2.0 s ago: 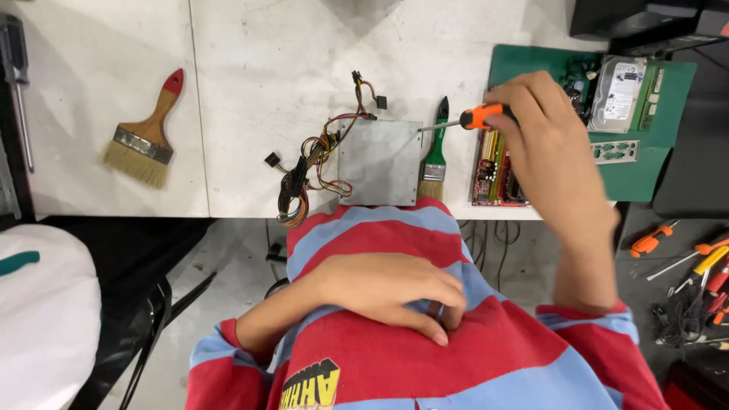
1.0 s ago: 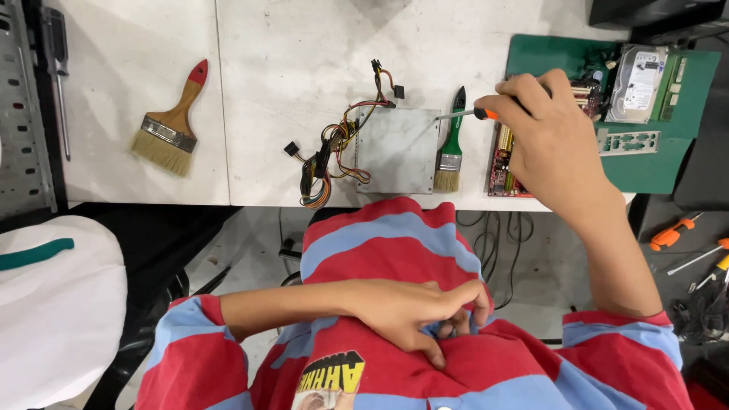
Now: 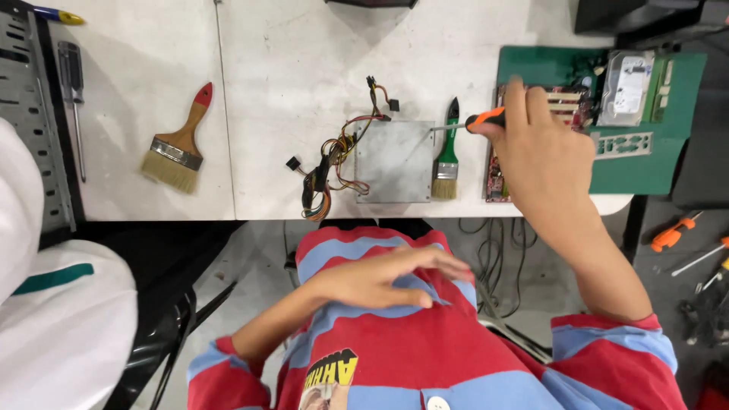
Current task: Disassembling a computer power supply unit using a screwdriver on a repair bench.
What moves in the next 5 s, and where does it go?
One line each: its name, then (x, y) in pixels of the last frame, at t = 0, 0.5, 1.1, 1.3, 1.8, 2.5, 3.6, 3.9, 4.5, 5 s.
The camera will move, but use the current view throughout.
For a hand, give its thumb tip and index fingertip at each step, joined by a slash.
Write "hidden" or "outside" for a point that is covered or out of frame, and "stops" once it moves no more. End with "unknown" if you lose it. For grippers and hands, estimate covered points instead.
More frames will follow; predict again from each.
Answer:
orange and black screwdriver: (474, 123) (488, 128) (500, 128) (493, 121) (491, 108) (496, 113) (492, 118) (493, 123) (485, 119) (486, 110)
left hand: (431, 301)/(467, 270) (478, 360)/(553, 361) (586, 337)/(612, 359) (494, 181)/(500, 169) (495, 123)/(502, 84) (504, 137)/(486, 112) (510, 145)/(492, 113) (495, 143)/(505, 120) (512, 152)/(494, 107) (496, 134)/(489, 106)
right hand: (469, 125)/(524, 84) (495, 138)/(501, 101) (488, 165)/(518, 74) (498, 128)/(496, 99) (501, 135)/(495, 100) (508, 119)/(523, 96) (516, 116)/(530, 104) (564, 130)/(511, 134) (546, 121)/(508, 136) (506, 115)/(522, 78)

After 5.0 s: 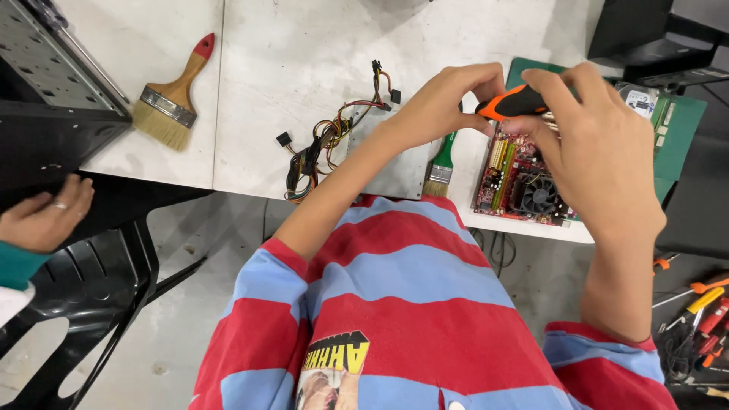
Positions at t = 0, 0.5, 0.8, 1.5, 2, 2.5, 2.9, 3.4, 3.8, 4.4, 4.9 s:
orange and black screwdriver: (490, 109) (488, 114) (488, 115) (488, 116) (487, 113) (492, 116) (499, 133) (489, 108) (490, 120) (501, 114) (524, 124)
left hand: (496, 137)/(494, 106) (498, 139)/(503, 103) (512, 155)/(527, 92) (491, 135)/(515, 112) (497, 136)/(513, 96) (487, 132)/(514, 115) (518, 152)/(522, 118) (504, 139)/(495, 100) (496, 149)/(495, 113) (418, 131)/(434, 116) (442, 128)/(438, 118)
right hand: (510, 117)/(533, 80) (513, 151)/(494, 109) (526, 119)/(515, 117) (561, 129)/(510, 128) (565, 130)/(512, 122) (572, 125)/(526, 133) (518, 120)/(519, 103) (511, 109)/(526, 75) (574, 119)/(542, 67) (587, 131)/(535, 126) (607, 130)/(565, 140)

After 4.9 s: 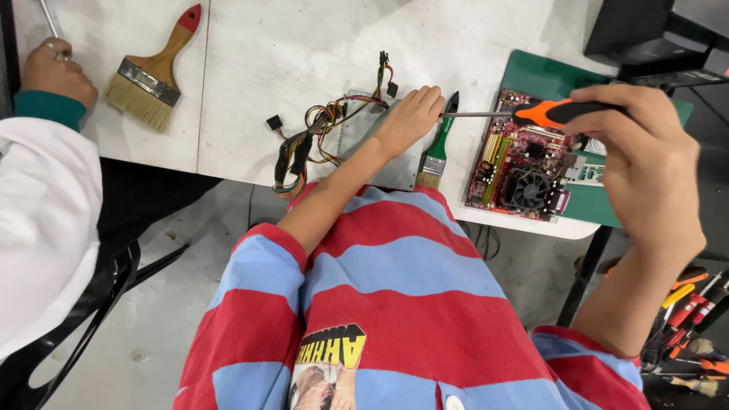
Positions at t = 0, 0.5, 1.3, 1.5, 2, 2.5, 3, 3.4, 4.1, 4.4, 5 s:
orange and black screwdriver: (529, 114) (637, 236) (589, 257) (584, 254) (598, 239) (503, 225) (497, 229) (496, 226) (488, 202) (493, 206) (482, 202)
left hand: (439, 117)/(436, 107) (528, 72)/(523, 75) (517, 72)/(536, 70) (527, 54)/(539, 52) (406, 205)/(431, 171) (414, 191)/(431, 170) (414, 190)/(429, 169) (414, 190)/(430, 171) (414, 189)/(432, 177) stops
right hand: (612, 123)/(569, 133) (638, 285)/(658, 290) (592, 304)/(604, 308) (610, 301)/(624, 300) (652, 287)/(653, 278) (570, 263)/(546, 248) (555, 269)/(536, 254) (550, 264)/(532, 247) (511, 205)/(523, 193) (517, 209)/(556, 200) (514, 220)/(550, 199)

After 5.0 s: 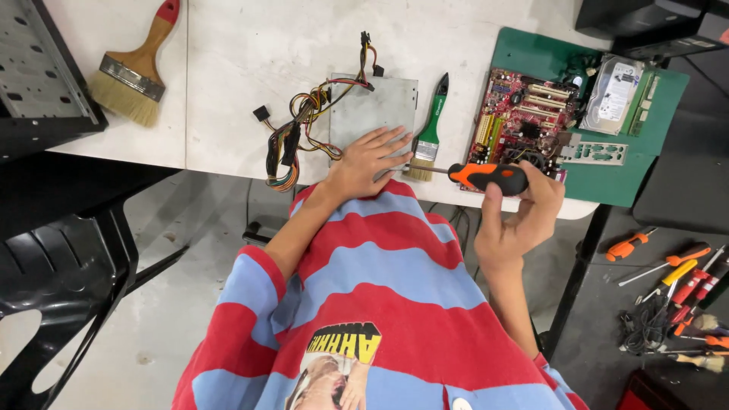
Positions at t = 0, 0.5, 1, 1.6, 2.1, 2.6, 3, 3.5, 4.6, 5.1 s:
orange and black screwdriver: (461, 173) (459, 164) (450, 172) (453, 167) (461, 187) (457, 176) (467, 170) (448, 179) (482, 172) (467, 165)
left hand: (394, 171)/(414, 158) (394, 171)/(411, 158) (396, 167)/(409, 157) (398, 168)/(408, 157) (405, 184)/(416, 146) (436, 177)/(421, 168) (439, 178)/(429, 164) (447, 210)/(453, 188) (486, 219)/(501, 154) (480, 200)/(479, 154)
right hand: (494, 189)/(530, 165) (500, 164)/(506, 144) (525, 166)/(506, 170) (478, 184)/(479, 161) (537, 207)/(508, 229) (476, 185)/(481, 174) (483, 205)/(495, 146) (480, 203)/(476, 205) (499, 186)/(511, 163) (500, 180)/(488, 146)

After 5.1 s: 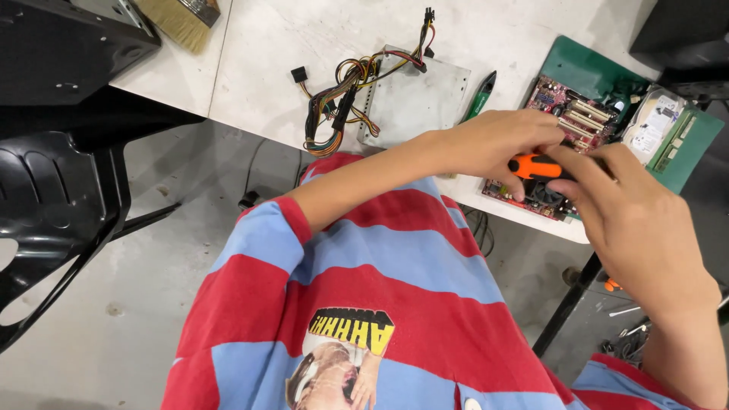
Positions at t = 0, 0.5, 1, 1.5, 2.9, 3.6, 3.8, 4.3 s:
orange and black screwdriver: (522, 166) (518, 162) (533, 175) (566, 189) (615, 274) (599, 121) (531, 83) (485, 56)
multicolored power supply cable bundle: (353, 75) (353, 75) (353, 75) (353, 75) (353, 75) (354, 72) (340, 74) (345, 62)
left hand: (522, 205)/(535, 158) (492, 201)/(531, 151) (437, 166)/(442, 158) (452, 159)/(453, 150) (561, 57)/(581, 60) (394, 71)/(381, 52) (349, 40)/(358, 52) (356, 50)/(385, 47)
right hand: (562, 186)/(555, 149) (554, 185)/(554, 147) (587, 201)/(580, 170) (624, 214)/(624, 189) (635, 330)/(621, 317) (680, 167)/(671, 144) (602, 100)/(595, 79) (542, 45)/(540, 38)

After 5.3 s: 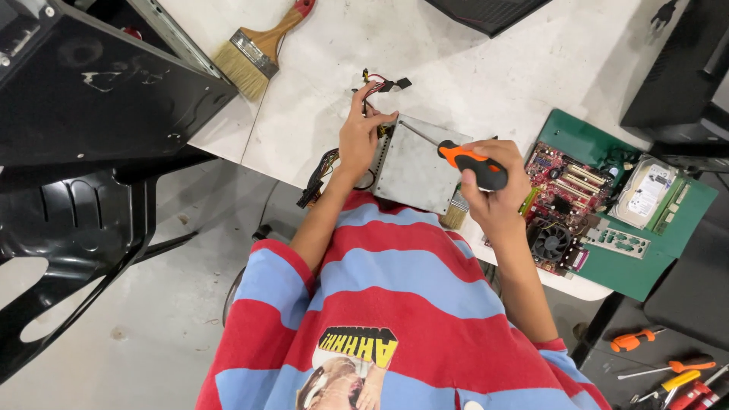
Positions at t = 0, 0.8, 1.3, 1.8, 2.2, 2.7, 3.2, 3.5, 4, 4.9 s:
orange and black screwdriver: (449, 151) (423, 183) (435, 99) (443, 106) (432, 104) (427, 111) (433, 97) (427, 106) (434, 106) (435, 100)
multicolored power supply cable bundle: (363, 128) (359, 128) (363, 126) (360, 134) (396, 93) stops
left hand: (374, 114)/(399, 114) (374, 114)/(397, 117) (369, 120)/(397, 120) (375, 113)/(389, 99) (414, 111)/(422, 114) (410, 103)/(428, 104) (415, 109)/(431, 107) (444, 135)/(438, 89) (469, 115)/(432, 90) (446, 112)/(448, 89)
right hand: (462, 165)/(476, 151) (418, 223)/(434, 205) (439, 100)/(450, 72) (473, 95)/(439, 103) (414, 114)/(420, 70) (469, 129)/(436, 128) (423, 109)/(470, 61) (476, 114)/(443, 115) (444, 112)/(476, 93) (487, 105)/(457, 111)

